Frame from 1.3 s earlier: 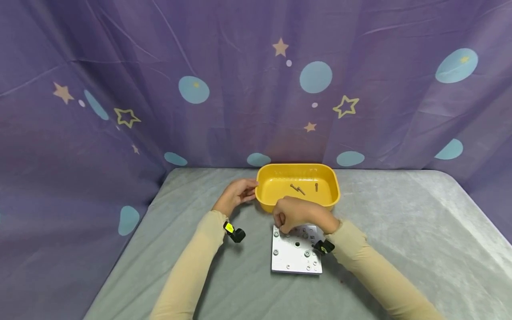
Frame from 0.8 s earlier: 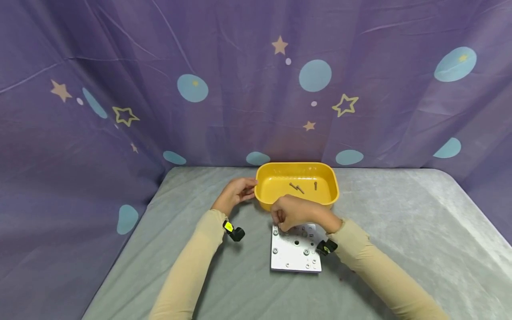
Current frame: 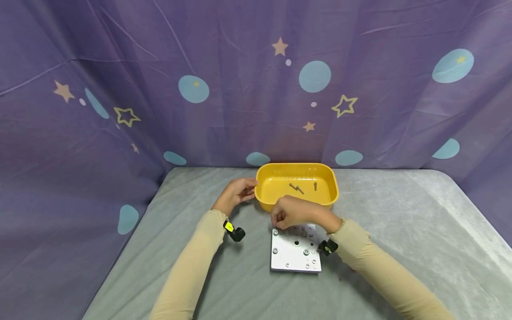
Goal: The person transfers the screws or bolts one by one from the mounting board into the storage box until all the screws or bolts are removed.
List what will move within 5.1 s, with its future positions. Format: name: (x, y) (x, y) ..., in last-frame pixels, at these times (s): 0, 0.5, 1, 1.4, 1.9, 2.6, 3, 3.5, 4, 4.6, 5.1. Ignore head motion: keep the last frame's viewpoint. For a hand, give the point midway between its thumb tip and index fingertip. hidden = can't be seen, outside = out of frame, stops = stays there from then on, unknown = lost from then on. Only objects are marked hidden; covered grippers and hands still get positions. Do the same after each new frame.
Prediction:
small silver screw: (279, 228) (279, 227) (279, 227) (279, 226) (278, 208) (292, 191) (298, 186) (305, 180) stops
right hand: (271, 228) (272, 227) (271, 224) (271, 221) (270, 205) (281, 187) (287, 183) (293, 176) (296, 177) stops

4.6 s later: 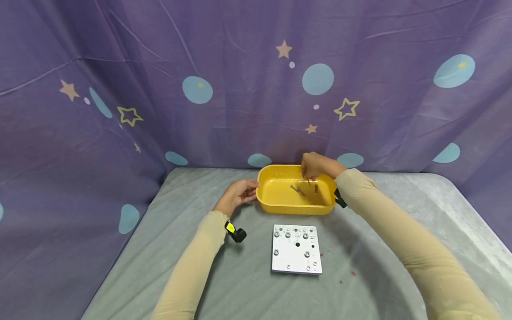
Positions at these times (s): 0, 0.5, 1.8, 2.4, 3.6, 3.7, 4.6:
small silver screw: (309, 182) (308, 184) (305, 189) stops
right hand: (300, 178) (301, 180) (302, 184) (301, 185) (302, 185) (301, 184) (275, 221)

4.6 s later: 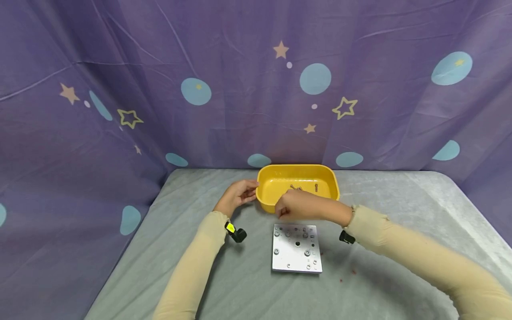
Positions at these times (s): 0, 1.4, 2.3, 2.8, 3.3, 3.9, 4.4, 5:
right hand: (274, 220) (283, 269) stops

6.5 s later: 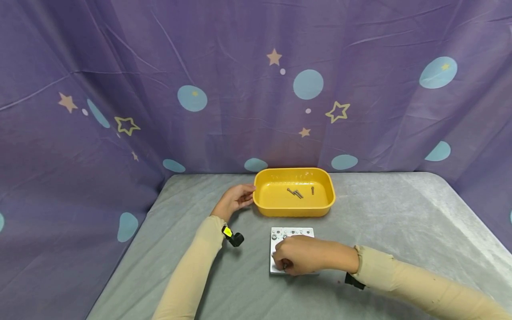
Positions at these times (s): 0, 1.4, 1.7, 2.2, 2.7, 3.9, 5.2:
small silver screw: hidden hidden (282, 256) (282, 238) (287, 223) (296, 179) (297, 173)
right hand: (280, 271) (278, 265) (276, 256) (276, 237) (278, 222) (287, 175) (288, 170)

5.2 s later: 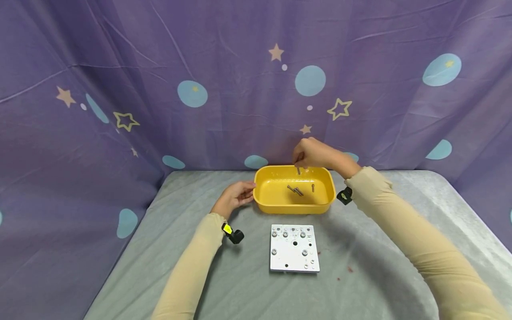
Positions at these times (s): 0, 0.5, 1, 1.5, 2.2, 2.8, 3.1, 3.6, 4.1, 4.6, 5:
small silver screw: (298, 171) (300, 172) (303, 174) (303, 177) (304, 182) (303, 187) (303, 188) stops
right hand: (289, 167) (292, 168) (295, 169) (296, 173) (298, 179) (298, 184) stops

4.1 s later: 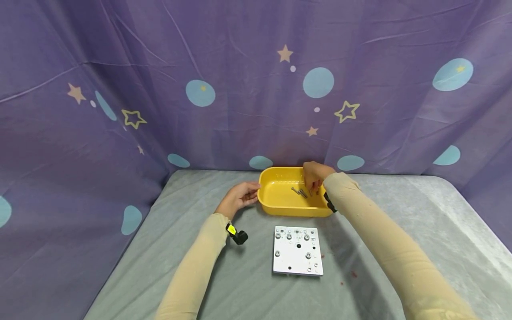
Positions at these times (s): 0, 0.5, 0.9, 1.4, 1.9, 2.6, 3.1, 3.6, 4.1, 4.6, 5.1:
right hand: (304, 188) (304, 189) (304, 188) (304, 184) (298, 184) (290, 222) (297, 258) (307, 269) stops

